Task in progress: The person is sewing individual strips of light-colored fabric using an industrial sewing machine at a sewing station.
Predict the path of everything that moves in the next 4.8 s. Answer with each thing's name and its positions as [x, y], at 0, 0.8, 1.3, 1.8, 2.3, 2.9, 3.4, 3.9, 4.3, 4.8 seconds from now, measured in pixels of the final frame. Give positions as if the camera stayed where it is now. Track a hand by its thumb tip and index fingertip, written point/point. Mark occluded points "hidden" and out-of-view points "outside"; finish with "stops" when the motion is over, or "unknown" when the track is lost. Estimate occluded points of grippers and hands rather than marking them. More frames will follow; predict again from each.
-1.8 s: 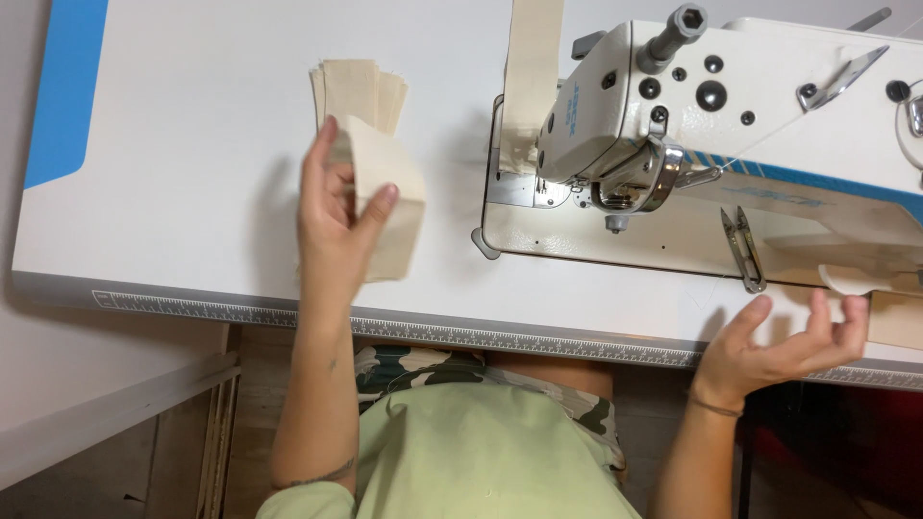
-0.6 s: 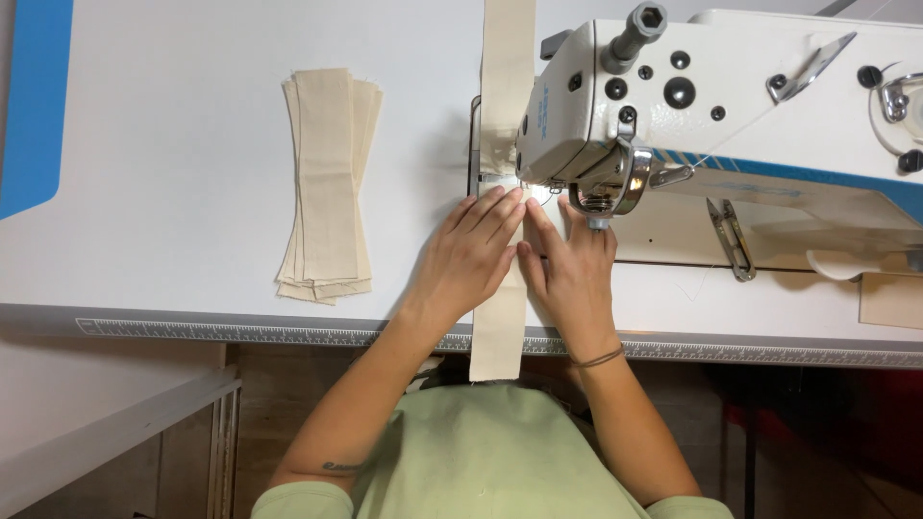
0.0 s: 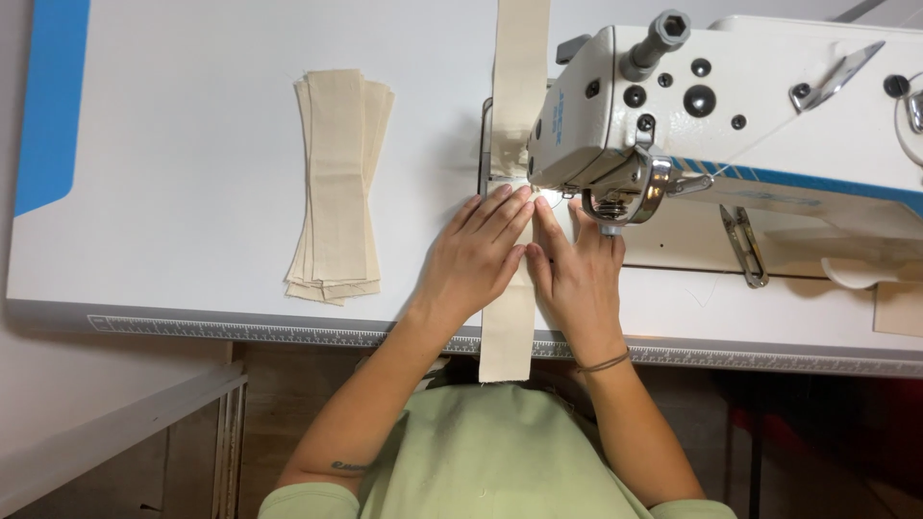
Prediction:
cream fabric strip: [509, 284] [510, 276] [512, 279] [511, 282] [516, 273] [513, 255] [509, 240] [510, 222] [508, 205] [508, 190]
white sewing machine reverse lever: [858, 272] [858, 272] [834, 271] [832, 269] [856, 269] stops
left hand: [525, 242]/[536, 200] [514, 234]/[530, 195] [514, 234]/[530, 201] [513, 239]/[532, 206] [526, 241]/[538, 211] [524, 239]/[533, 217] [521, 240]/[535, 221] [519, 238]/[529, 222] [519, 233]/[526, 212] [517, 231]/[521, 199]
right hand: [530, 243]/[540, 199] [722, 250]/[763, 246] [799, 285]/[797, 271] [792, 281]/[800, 267] [530, 328]/[533, 300] [513, 318]/[517, 291] [508, 310]/[512, 274] [512, 298]/[514, 262] [513, 284]/[515, 248] [517, 276]/[517, 235]

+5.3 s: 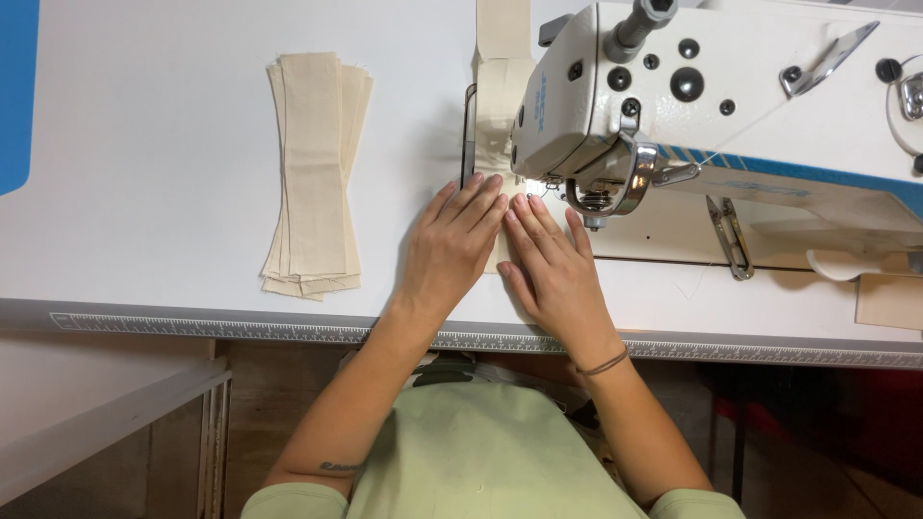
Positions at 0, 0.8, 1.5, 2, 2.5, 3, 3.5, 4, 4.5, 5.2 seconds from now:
cream fabric strip: [498, 164] [497, 144] [497, 130] [498, 120] [500, 105] [499, 93] [501, 86] [500, 83] stops
left hand: [498, 221]/[509, 196] [503, 227]/[514, 207] [498, 228]/[510, 207] [503, 228]/[509, 207] [505, 226]/[508, 196] [516, 232]/[506, 192] [514, 230]/[504, 188] [514, 231]/[504, 182] [513, 231]/[503, 177] [511, 229]/[504, 173]
right hand: [497, 261]/[502, 213] [497, 262]/[505, 219] [488, 266]/[509, 208] [492, 266]/[505, 217] [487, 271]/[507, 212] [575, 259]/[598, 226] [769, 278]/[826, 266] [761, 275]/[818, 265] stops

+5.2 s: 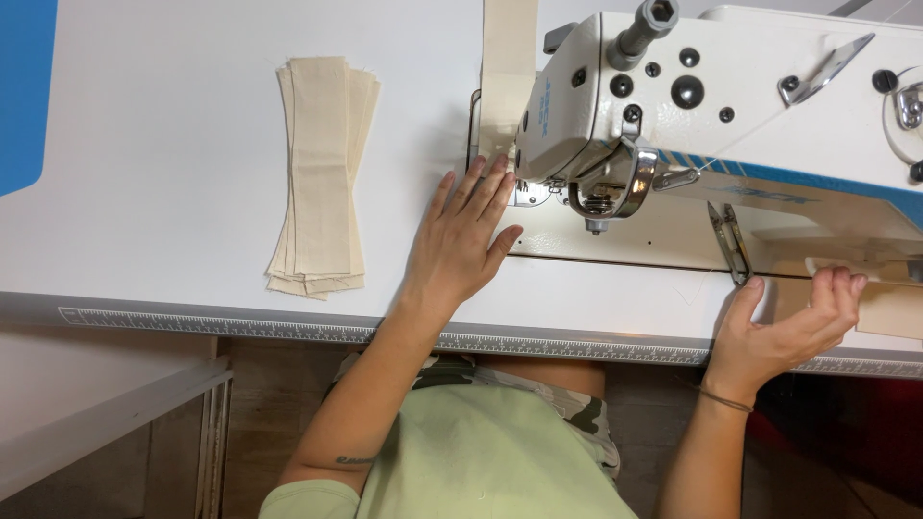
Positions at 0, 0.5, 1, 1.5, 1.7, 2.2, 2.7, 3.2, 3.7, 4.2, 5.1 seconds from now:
cream fabric strip: [320, 166] [320, 166] [320, 166] [324, 165] [382, 203] [536, 313] [504, 296] [498, 283] [500, 277] stops
left hand: [519, 227]/[513, 172] [521, 225]/[514, 179] [422, 181]/[403, 151] [330, 181]/[298, 178] [385, 211]/[363, 205] [523, 333]/[518, 314] [511, 268]/[528, 234] [521, 240]/[526, 208] [524, 237]/[527, 201] stops
right hand: [769, 277]/[821, 271] [775, 277]/[804, 268] [758, 277]/[868, 279] [778, 286]/[831, 278] [731, 304]/[772, 288] [551, 324]/[579, 278] [517, 281]/[524, 253] [515, 247]/[525, 203] [526, 241]/[529, 189] stops

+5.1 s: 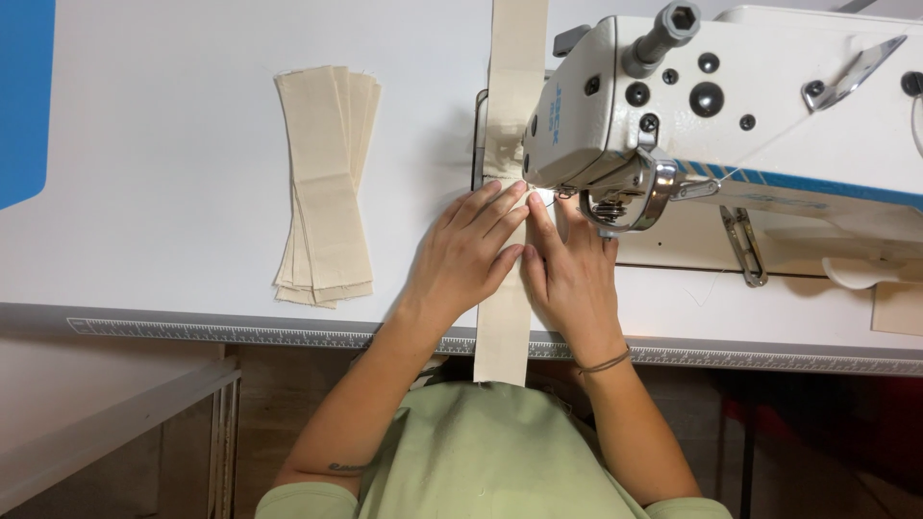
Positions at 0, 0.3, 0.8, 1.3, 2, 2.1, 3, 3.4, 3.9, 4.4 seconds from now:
cream fabric strip: [505, 283] [505, 282] [505, 279] [504, 279] [506, 264] [505, 261] [504, 219] [507, 203] [509, 184] [507, 161]
white sewing machine reverse lever: [858, 271] [858, 271] [858, 271] [835, 271] [862, 273] stops
left hand: [525, 243]/[530, 204] [522, 241]/[528, 204] [514, 236]/[531, 205] stops
right hand: [528, 247]/[532, 196] [593, 249]/[612, 221] [789, 280]/[841, 268] [795, 279]/[795, 267] [517, 343]/[515, 321] [517, 341]/[516, 322] [514, 310]/[514, 283] [515, 296]/[517, 268] [512, 281]/[519, 247] [501, 267]/[517, 222]

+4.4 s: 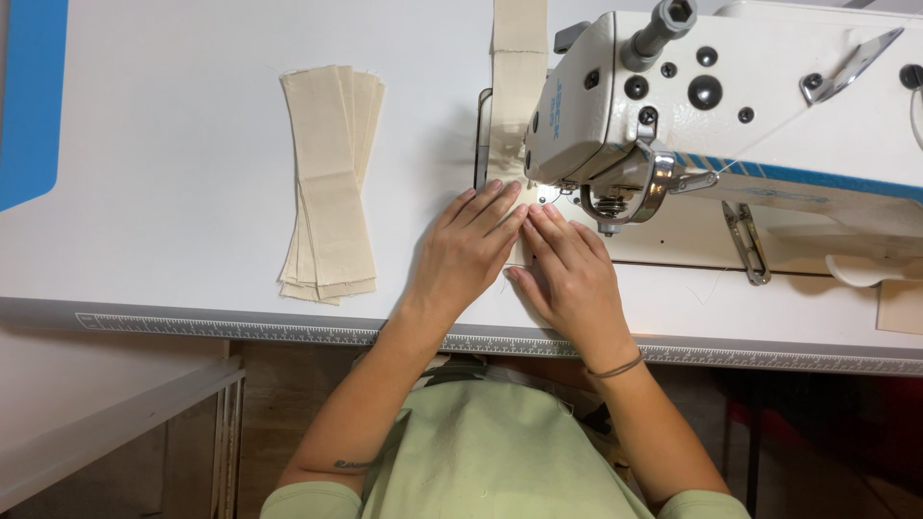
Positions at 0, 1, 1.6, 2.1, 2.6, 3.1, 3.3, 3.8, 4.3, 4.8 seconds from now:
cream fabric strip: [509, 160] [512, 120] [514, 100] [513, 94] [513, 89] [508, 87] [509, 87] [510, 87] [511, 76] [511, 76]
white sewing machine reverse lever: [862, 270] [862, 270] [862, 270] [861, 270] [858, 269] [855, 269] [833, 271] [858, 272] stops
left hand: [517, 229]/[527, 208] [512, 225]/[522, 201] [523, 232]/[527, 197] [522, 228]/[521, 191] [525, 231]/[520, 186] [525, 230]/[520, 178] [527, 228]/[518, 183] [526, 229]/[519, 179] [343, 191]/[283, 170] [313, 184]/[307, 184]
right hand: [503, 265]/[519, 221] [498, 268]/[522, 212] [497, 273]/[525, 209] [813, 275]/[862, 259] [799, 277]/[841, 270] [804, 275]/[840, 271] [815, 280]/[807, 268] [796, 290]/[831, 282] [764, 300]/[777, 287] [749, 294]/[756, 283]

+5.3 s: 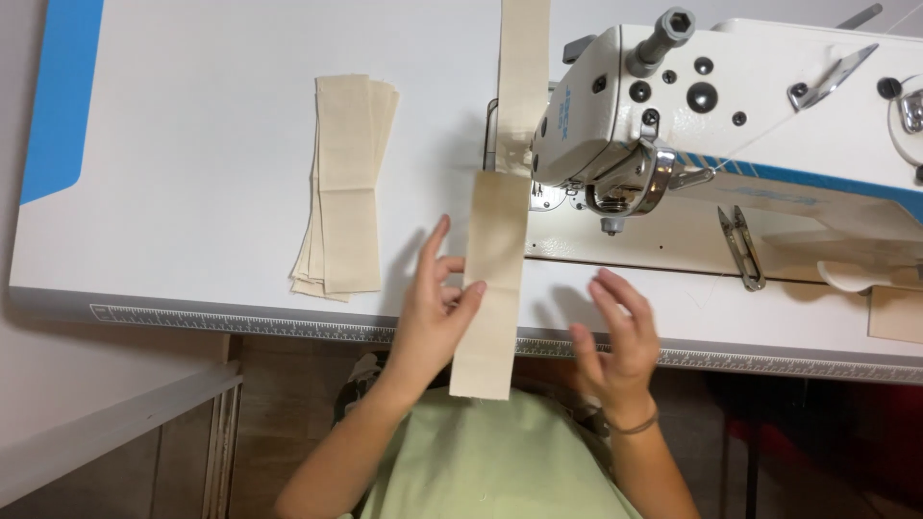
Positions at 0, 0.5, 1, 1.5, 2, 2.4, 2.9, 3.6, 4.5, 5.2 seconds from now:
cream fabric strip: [492, 285] [511, 289] [517, 293] [512, 283] [515, 283] stops
white sewing machine reverse lever: [854, 275] [854, 275] [854, 275] [854, 275] [854, 275] [854, 275] [849, 272] [849, 273] [829, 274] [848, 274]
left hand: [475, 289]/[436, 223] [531, 258]/[537, 222] [470, 214]/[453, 177] [537, 242]/[545, 206] [540, 237]/[541, 203] [537, 235]/[541, 200] [528, 233]/[533, 202] [527, 229]/[533, 198] [526, 226]/[536, 210] [523, 228]/[535, 213]
right hand: [576, 320]/[591, 282] [535, 270]/[541, 233] [542, 283]/[534, 243] [538, 264]/[538, 216] [541, 263]/[541, 210] [537, 261]/[541, 210] [780, 276]/[841, 258] [785, 280]/[828, 276] [789, 286]/[788, 284] [763, 279]/[815, 267]

